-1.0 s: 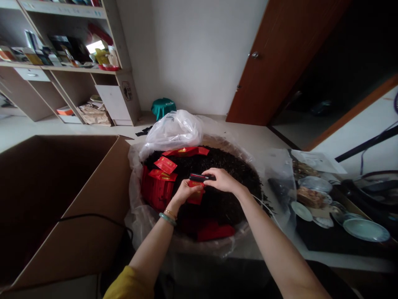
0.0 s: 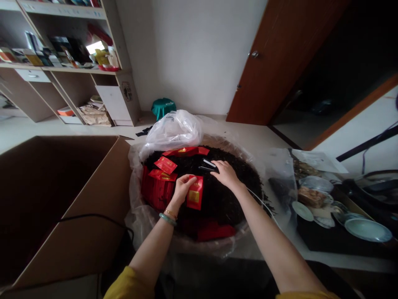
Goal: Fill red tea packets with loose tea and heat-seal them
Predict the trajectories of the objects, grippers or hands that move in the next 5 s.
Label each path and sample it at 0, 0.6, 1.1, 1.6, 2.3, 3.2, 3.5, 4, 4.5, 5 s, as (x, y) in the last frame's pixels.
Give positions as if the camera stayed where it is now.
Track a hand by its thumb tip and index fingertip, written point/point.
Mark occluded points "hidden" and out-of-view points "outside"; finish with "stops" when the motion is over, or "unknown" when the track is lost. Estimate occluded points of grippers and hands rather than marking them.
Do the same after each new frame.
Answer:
red tea packet with gold label: (195, 193) (199, 193) (199, 181) (177, 164) (175, 167) stops
red tea packet with gold label: hidden hidden hidden hidden hidden hidden (210, 190) (199, 185) (196, 180) (201, 175)
small stack of empty red packets: hidden hidden hidden hidden (202, 196) (206, 198) (197, 215) stops
left hand: (197, 178)/(196, 178) (196, 177)/(196, 181) (201, 181)/(200, 177) (193, 176)/(183, 163) (193, 174)/(195, 171) (204, 185)/(202, 177) (207, 188)/(206, 194) (203, 182)/(204, 188) (199, 180)/(197, 180) (192, 173)/(193, 171)
right hand: (213, 171)/(210, 163) (199, 177)/(199, 180) (204, 169)/(205, 169) (202, 226)/(199, 222) (208, 191)/(205, 193) (204, 190)/(204, 187) (210, 184)/(212, 183) (204, 175)/(198, 168) (204, 174)/(205, 178) (202, 176)/(202, 173)

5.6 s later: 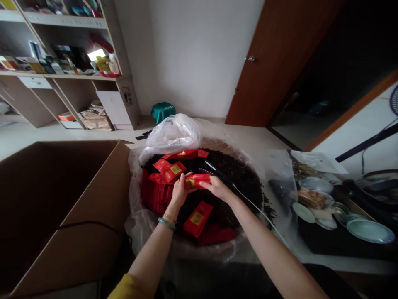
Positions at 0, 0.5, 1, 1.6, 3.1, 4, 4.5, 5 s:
red tea packet with gold label: (197, 181) (201, 184) (200, 187) (191, 185) (187, 181) stops
pinch of dark loose tea leaves: hidden hidden hidden hidden (203, 170) (192, 172) (193, 175) (190, 174)
left hand: (184, 172)/(192, 173) (189, 179)/(186, 171) (201, 190)/(199, 177) (193, 187)/(189, 178) (190, 184)/(183, 175) stops
right hand: (198, 181)/(194, 178) (203, 179)/(194, 181) (195, 176)/(189, 183) (202, 162)/(196, 178) (201, 176)/(199, 169) (192, 178)/(190, 169) (194, 178)/(190, 174) (191, 178)/(183, 171)

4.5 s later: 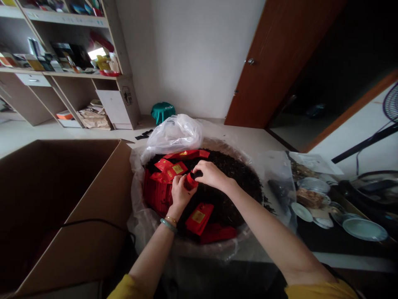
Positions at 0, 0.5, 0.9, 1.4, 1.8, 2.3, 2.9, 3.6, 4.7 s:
red tea packet with gold label: (190, 182) (190, 181) (189, 182) (190, 181) (189, 181) (192, 180) (200, 180) (197, 189) (194, 189)
left hand: (195, 185)/(188, 176) (194, 184)/(187, 175) (193, 185)/(186, 172) (195, 184)/(186, 173) (194, 185)/(185, 172) (198, 185)/(187, 174) (203, 189)/(198, 185) (195, 181)/(195, 181) (201, 188)/(199, 185)
right hand: (196, 178)/(193, 174) (194, 178)/(186, 171) (193, 181)/(189, 181) (194, 177)/(186, 174) (194, 184)/(191, 180) (200, 177)/(199, 171) (201, 170)/(202, 168) (196, 179)/(196, 177) (212, 176)/(214, 166)

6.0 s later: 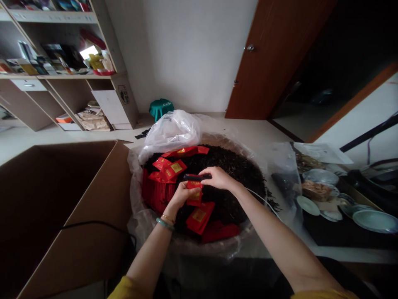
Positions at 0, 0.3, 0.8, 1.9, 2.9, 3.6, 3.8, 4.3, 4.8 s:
black handheld heat sealer with white cord: (198, 178) (200, 176) (200, 176) (207, 166) hidden (216, 168) stops
red tea packet with gold label: (194, 193) (195, 192) (195, 192) (191, 193) (195, 176) (155, 166) stops
red tea packet with gold label: hidden hidden hidden hidden hidden (197, 214) (198, 215) (200, 208) (200, 186)
left hand: (202, 189)/(200, 185) (202, 189)/(201, 186) (203, 190)/(201, 187) (195, 180)/(194, 179) (176, 171)/(189, 169) (197, 182)/(196, 176) (203, 191)/(204, 186) (204, 190)/(207, 190) (201, 183)/(201, 185)
right hand: (202, 182)/(197, 176) (203, 180)/(198, 175) (203, 181)/(198, 175) (209, 173)/(207, 163) (199, 160)/(199, 162) (209, 213)/(202, 208) (208, 215)/(197, 204) (206, 197)/(204, 198) (206, 177)/(203, 166)

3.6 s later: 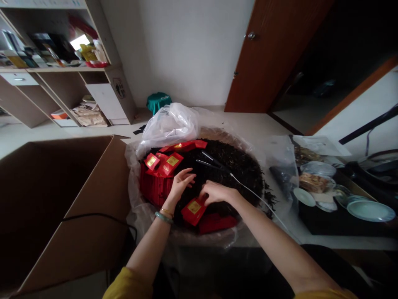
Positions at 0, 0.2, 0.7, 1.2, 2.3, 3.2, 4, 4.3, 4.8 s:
red tea packet with gold label: (195, 207) (196, 208) (198, 201) (197, 180) (196, 181) (197, 176) (195, 180) (200, 181) (202, 177)
left hand: (194, 176)/(193, 170) (200, 185)/(202, 180) (201, 183)/(204, 184) (198, 177)/(199, 179) (196, 177)/(198, 177) (185, 169)/(188, 169) (182, 169)/(187, 170) (185, 170)/(190, 172) (200, 182)/(202, 167)
right hand: (206, 206)/(200, 202) (206, 208)/(195, 197) (204, 190)/(202, 191) (203, 171)/(201, 160) (203, 171)/(200, 168) (198, 181)/(200, 183) (197, 178)/(194, 184) (203, 176)/(196, 179) (200, 173)/(195, 175)

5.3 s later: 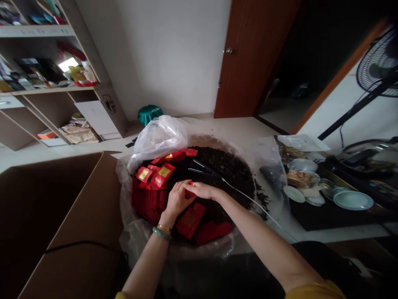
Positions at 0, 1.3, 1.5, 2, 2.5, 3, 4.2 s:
red tea packet with gold label: (189, 190) (179, 186) stops
pinch of dark loose tea leaves: hidden hidden hidden (194, 170) (184, 175) (186, 180) (188, 175)
left hand: (193, 194)/(192, 182) (185, 186)/(178, 179) (185, 186)/(178, 179) (185, 187)/(178, 179) (186, 187)/(178, 178) (188, 188)/(182, 178) (188, 188)/(181, 176)
right hand: (184, 185)/(184, 193) (193, 201)/(185, 187) (194, 198)/(186, 188) (189, 177)/(189, 170) (185, 180)/(179, 175) (189, 183)/(182, 182) (189, 179)/(184, 174)

